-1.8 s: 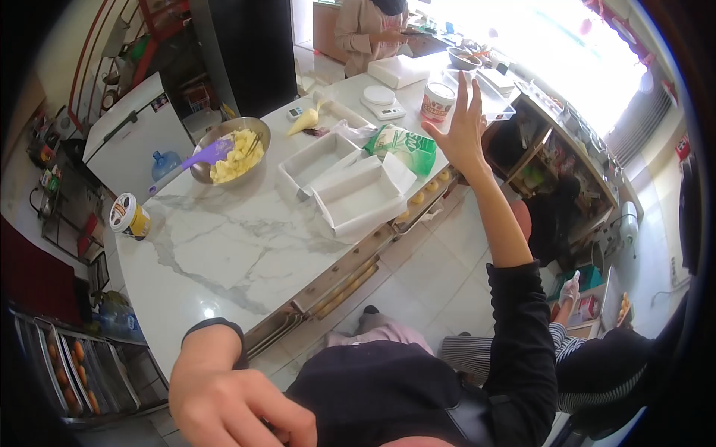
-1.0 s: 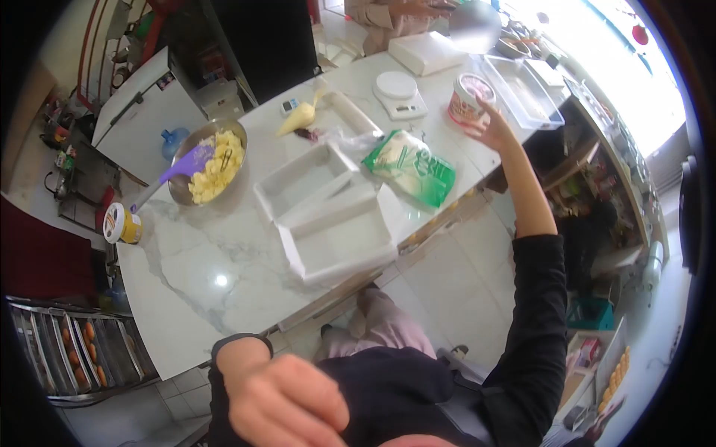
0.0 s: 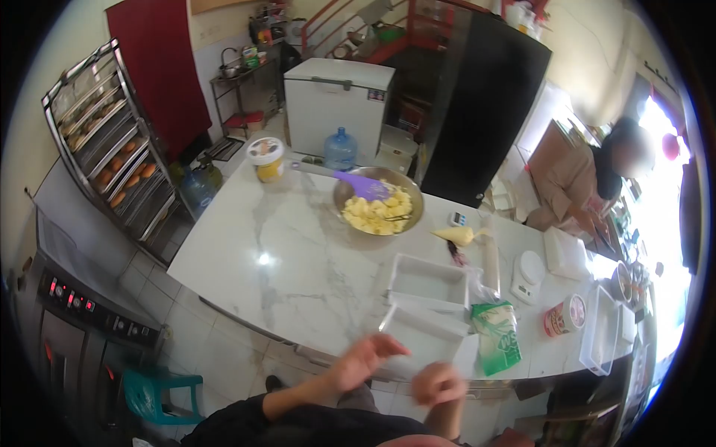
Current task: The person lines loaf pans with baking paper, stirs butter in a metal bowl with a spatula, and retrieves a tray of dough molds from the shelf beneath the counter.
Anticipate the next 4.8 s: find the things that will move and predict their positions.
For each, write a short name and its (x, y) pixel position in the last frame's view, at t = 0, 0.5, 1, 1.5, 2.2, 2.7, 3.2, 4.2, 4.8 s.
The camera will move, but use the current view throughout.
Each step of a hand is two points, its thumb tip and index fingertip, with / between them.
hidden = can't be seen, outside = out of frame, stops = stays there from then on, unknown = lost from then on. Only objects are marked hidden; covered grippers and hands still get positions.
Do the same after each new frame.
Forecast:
left hand: (376, 347)/(392, 346) (179, 339)/(198, 341) (142, 294)/(166, 288) (129, 248)/(152, 242) (76, 232)/(89, 217) (99, 175)/(95, 178) (152, 120)/(143, 127) (243, 60)/(239, 64) (341, 63)/(335, 63)
right hand: (443, 400)/(433, 400) (165, 355)/(169, 368) (173, 305)/(176, 301) (178, 271)/(189, 249) (166, 238)/(177, 221) (174, 232)/(183, 220) (186, 148)/(190, 138) (267, 112)/(264, 111) (296, 109)/(286, 111)

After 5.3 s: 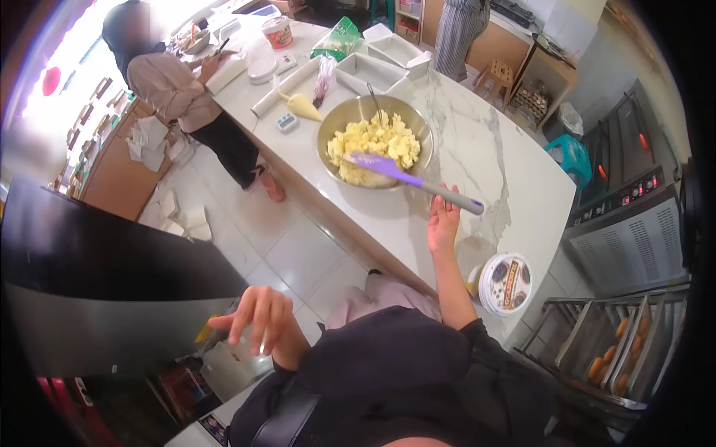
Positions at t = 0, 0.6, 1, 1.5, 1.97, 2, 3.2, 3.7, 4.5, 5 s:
purple spatula with grey handle: (414, 181) (412, 127) (404, 98) (407, 95) (417, 116) (417, 121) (390, 117) (373, 100) (358, 130) (370, 139)
metal wire whisk: (375, 103) (375, 103) (378, 108) (377, 114) (377, 113) (378, 114) (364, 160) (362, 163) (354, 149) (365, 156)
left hand: (209, 321)/(231, 344) (351, 77)/(352, 69) (374, 86)/(378, 89) (373, 89)/(375, 91) (373, 92)/(377, 93) (373, 92)/(377, 93) (347, 175)/(354, 172) (348, 176)/(351, 172) (332, 159)/(337, 154) (351, 171)/(355, 167)
right hand: (439, 200)/(451, 188) (461, 107)/(443, 120) (435, 82)/(428, 98) (432, 78)/(428, 96) (447, 98)/(440, 115) (445, 100)/(440, 119) (403, 95)/(403, 112) (379, 80)/(382, 98) (346, 110)/(354, 121) (355, 124)/(359, 131)

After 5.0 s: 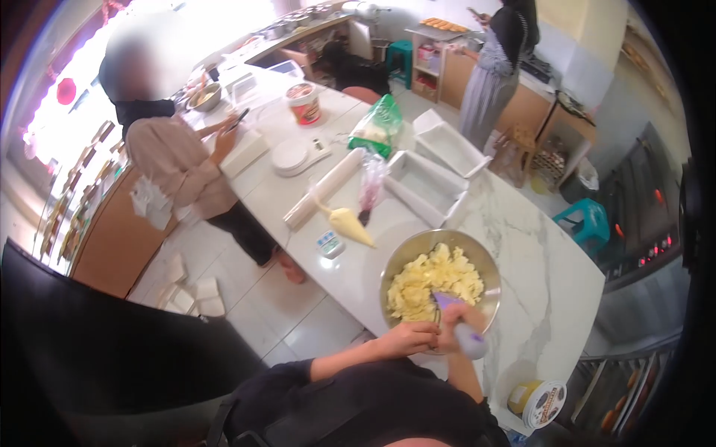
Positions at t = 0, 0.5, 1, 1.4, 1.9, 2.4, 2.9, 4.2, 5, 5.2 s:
purple spatula with grey handle: (455, 318) (429, 322) (426, 326) (441, 326) (469, 315) (469, 303) (484, 305) (448, 319) (467, 326) (464, 341)
metal wire whisk: (436, 315) hidden hidden hidden (435, 311) (430, 318) (425, 322) hidden (404, 322) (401, 321)
left hand: (429, 347)/(434, 344) (419, 347)/(423, 342) (426, 346)/(433, 339) (424, 346)/(430, 341) (437, 354)/(439, 349) (427, 365)/(428, 361) (424, 360)/(425, 353) (411, 348)/(401, 344) (395, 350)/(386, 349) (393, 349)/(385, 349)
right hand: (445, 311)/(448, 318) (405, 327)/(412, 330) (400, 331)/(404, 331) (421, 334)/(425, 334) (481, 309)/(477, 319) (478, 293)/(474, 308) (527, 286)/(514, 301) (487, 309)/(471, 325) (486, 317)/(478, 329) (482, 339)/(475, 348)

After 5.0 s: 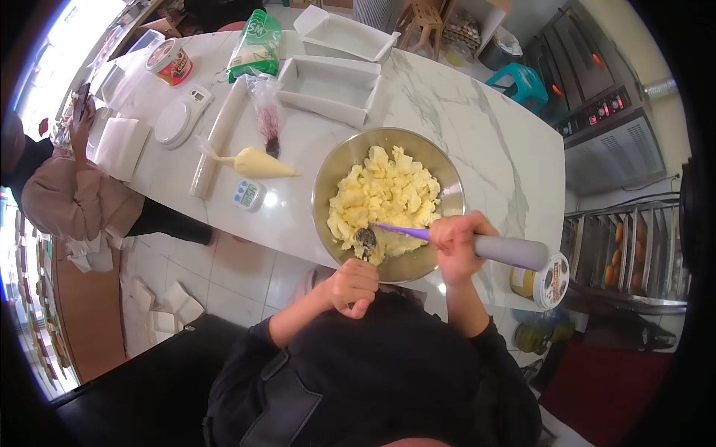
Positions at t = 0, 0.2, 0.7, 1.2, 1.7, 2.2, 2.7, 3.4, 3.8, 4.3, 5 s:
purple spatula with grey handle: (447, 238) (456, 267) (441, 240) (432, 210) (429, 243) (415, 271) stops
metal wire whisk: (366, 253) (362, 254) (367, 249) (361, 240) (338, 271) stops
left hand: (370, 297)/(360, 298) (368, 296)/(358, 297) (373, 289)/(363, 292) (372, 275)/(365, 278) (314, 301)/(312, 289) unknown
right hand: (472, 224)/(465, 240) (486, 268)/(475, 274) (448, 231)/(445, 238) (461, 187)/(454, 203) (445, 262)/(467, 232) (456, 302)/(460, 301) (450, 294)/(452, 292) (446, 270)/(447, 265) (461, 267)/(458, 258) (459, 283)/(459, 275) (461, 274)/(461, 271)

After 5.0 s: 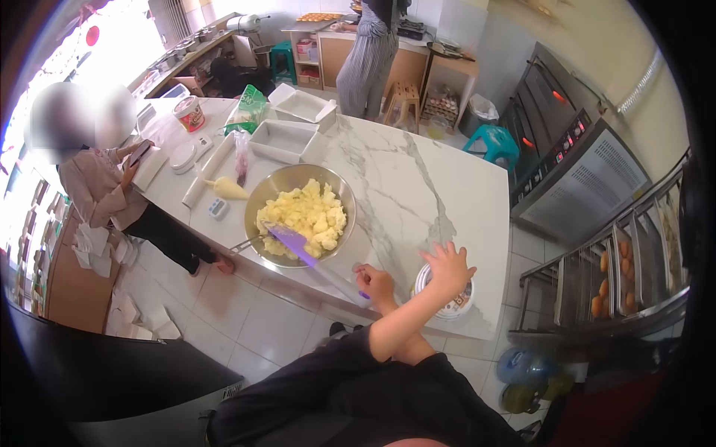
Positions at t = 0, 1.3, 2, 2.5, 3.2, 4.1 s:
yellow tub with white printed lid: (444, 291) (444, 291) (444, 291) (444, 291) (447, 287) (390, 241)
left hand: (471, 268)/(460, 250) (297, 414)/(309, 415) (334, 424)/(342, 435) (458, 311)/(472, 265) (442, 280)/(438, 258) (273, 245)/(292, 209)
right hand: (360, 275)/(360, 271) (360, 271)/(359, 268) (359, 274)/(358, 269) (358, 273)/(362, 279) (400, 365)/(389, 351) (516, 252)/(496, 226)

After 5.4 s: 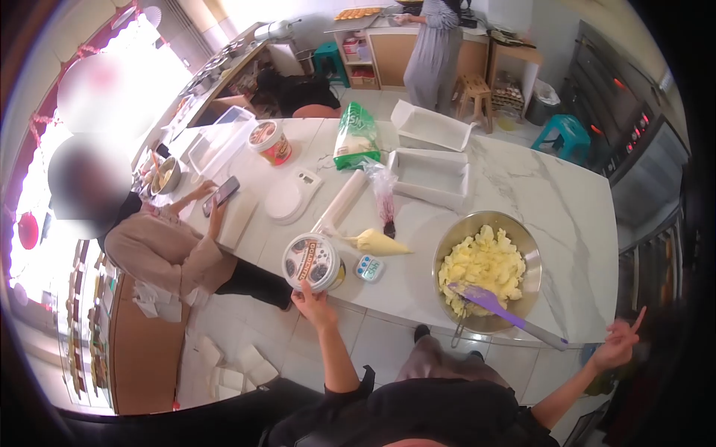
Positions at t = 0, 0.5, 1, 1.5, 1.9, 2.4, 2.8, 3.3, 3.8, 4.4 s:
left hand: (302, 282)/(300, 283) (306, 314)/(299, 312) (466, 371)/(446, 374) (582, 330)/(565, 336) (588, 333)/(579, 341) (600, 352)/(593, 369) (608, 362)/(603, 379) (637, 236)/(639, 246) (614, 199)/(619, 201) (612, 193)/(619, 201)

